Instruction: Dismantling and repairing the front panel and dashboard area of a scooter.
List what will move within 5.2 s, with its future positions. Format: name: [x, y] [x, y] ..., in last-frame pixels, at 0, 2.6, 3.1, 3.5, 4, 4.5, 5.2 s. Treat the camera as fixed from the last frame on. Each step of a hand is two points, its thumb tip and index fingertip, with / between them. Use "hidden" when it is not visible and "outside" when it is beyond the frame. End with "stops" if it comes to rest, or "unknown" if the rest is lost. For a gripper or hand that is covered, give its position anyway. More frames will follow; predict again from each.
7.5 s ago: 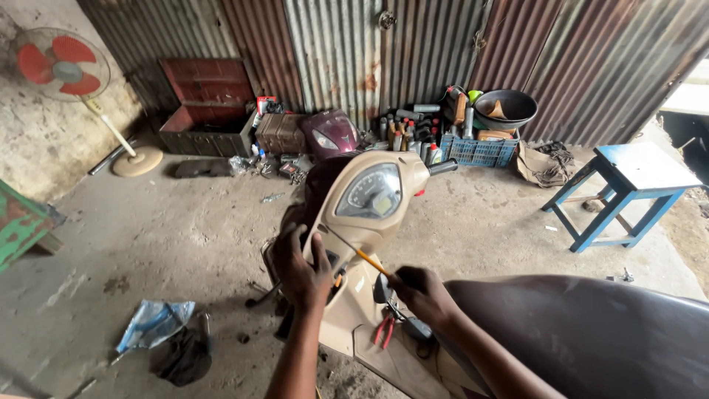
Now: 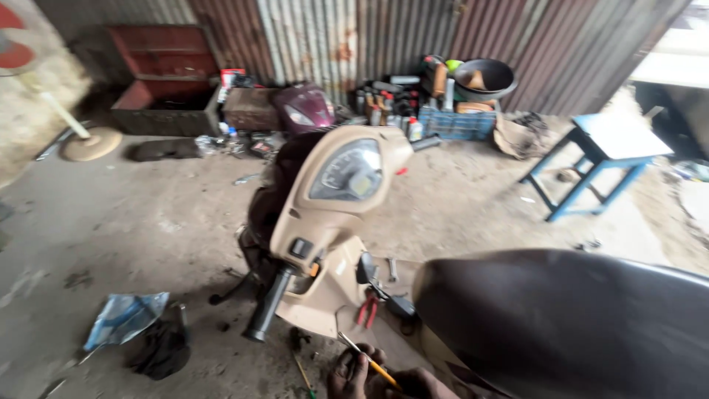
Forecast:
yellow screwdriver with green handle: [380, 370] hidden hidden hidden [427, 225] [417, 281] [403, 216]
beige rubber floor mat: [393, 332] [401, 318] [400, 325] [398, 328] [390, 323] [390, 323] hidden
left hand: [364, 357]/[368, 351] [366, 303]/[364, 306] [333, 303]/[333, 305] [338, 307]/[334, 311] [349, 292]/[350, 304] [388, 285]/[388, 283] [381, 214]/[384, 215]

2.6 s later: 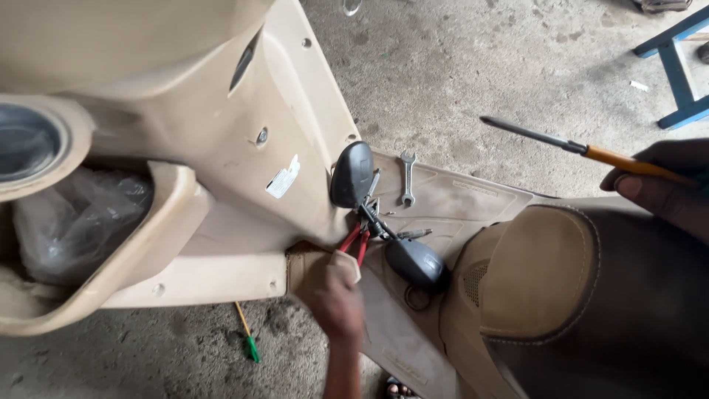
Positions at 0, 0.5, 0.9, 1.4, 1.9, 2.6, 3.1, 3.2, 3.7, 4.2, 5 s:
yellow screwdriver with green handle: hidden hidden hidden [539, 147] outside hidden hidden hidden hidden hidden hidden
beige rubber floor mat: [404, 294] [401, 300] [396, 302] [384, 289] [384, 289] hidden hidden hidden hidden hidden hidden
small metal screw: hidden hidden hidden hidden hidden [393, 50] outside outside outside outside outside
left hand: [343, 273]/[338, 277] [285, 261]/[286, 261] [292, 271]/[284, 274] [295, 278]/[298, 298] outside/[375, 398] [393, 49]/[420, 72] outside outside outside outside outside

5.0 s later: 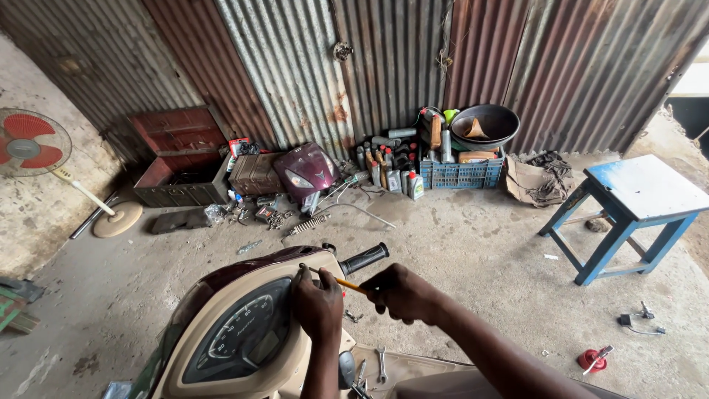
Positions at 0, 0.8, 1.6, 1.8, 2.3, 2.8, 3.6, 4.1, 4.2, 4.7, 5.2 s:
yellow screwdriver with green handle: [352, 286] [357, 293] [347, 282] [346, 281] [349, 281] [350, 274] [349, 273] [347, 272] [350, 273] stops
left hand: [321, 268]/[305, 267] [344, 274]/[351, 278] [328, 249]/[309, 238] [327, 243]/[309, 238] [320, 241]/[320, 238] [318, 243]/[317, 241] [324, 218]/[320, 225] [311, 213]/[312, 230] [313, 221]/[308, 226] [312, 236]/[309, 234] [338, 242]/[310, 221]
right hand: [371, 295]/[359, 295] [379, 321]/[378, 306] [381, 304]/[378, 292] [378, 305]/[374, 291] [381, 297]/[386, 288] [383, 284]/[391, 276] stops

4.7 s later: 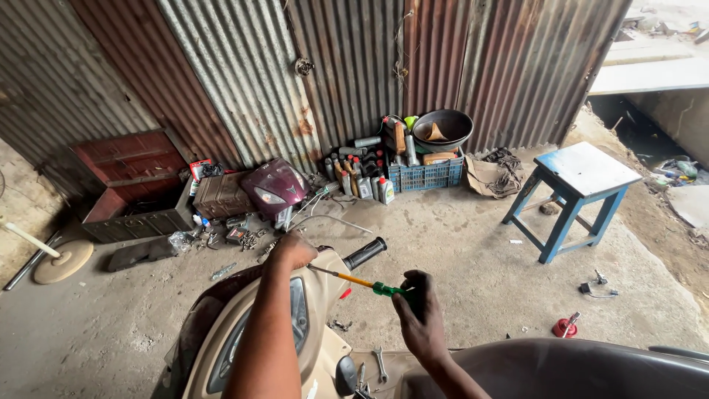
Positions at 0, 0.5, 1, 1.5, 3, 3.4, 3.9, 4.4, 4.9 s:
yellow screwdriver with green handle: [361, 282] [364, 279] [364, 284] [361, 287] [360, 279] [361, 276] [363, 277] [512, 311] outside
left hand: [308, 253]/[303, 251] [339, 255]/[305, 237] [334, 247]/[310, 246] [326, 252]/[313, 245] [324, 237]/[314, 235] [326, 238]/[313, 229] [325, 239]/[318, 233] [322, 245]/[317, 234] [352, 266]/[333, 233]
right hand: [398, 286]/[406, 277] [398, 290]/[405, 279] [398, 293]/[403, 286] [399, 294]/[403, 287] [400, 283]/[406, 273] [400, 279]/[404, 274] [400, 281]/[400, 279] [518, 302]/[505, 300] outside

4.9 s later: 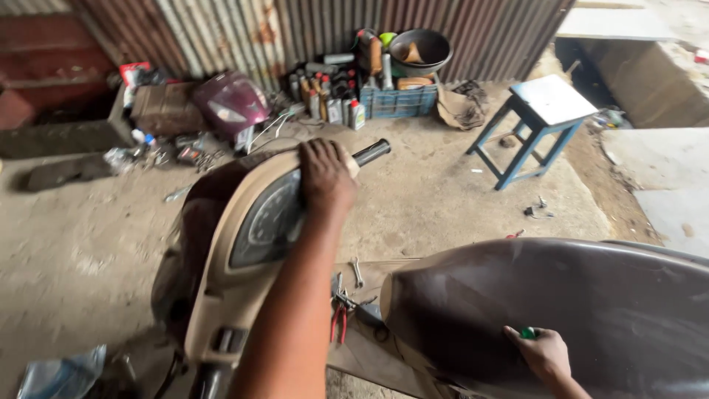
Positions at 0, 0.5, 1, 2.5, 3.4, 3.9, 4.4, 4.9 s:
yellow screwdriver with green handle: [528, 335] outside [514, 350] [422, 244] [420, 245] [422, 243] [424, 241] [415, 259]
red-handled pliers: [339, 320] [339, 320] [339, 320] [339, 320] [329, 332] [354, 341] stops
pair of black rear-view mirrors: [353, 307] [353, 307] [353, 307] [333, 356] [367, 341] stops
right hand: [508, 331]/[527, 352] [530, 344]/[542, 367] [503, 353]/[512, 354] [410, 259]/[420, 254] [409, 261]/[419, 255] [411, 261]/[424, 256] [412, 259]/[422, 253] [399, 259]/[400, 251]

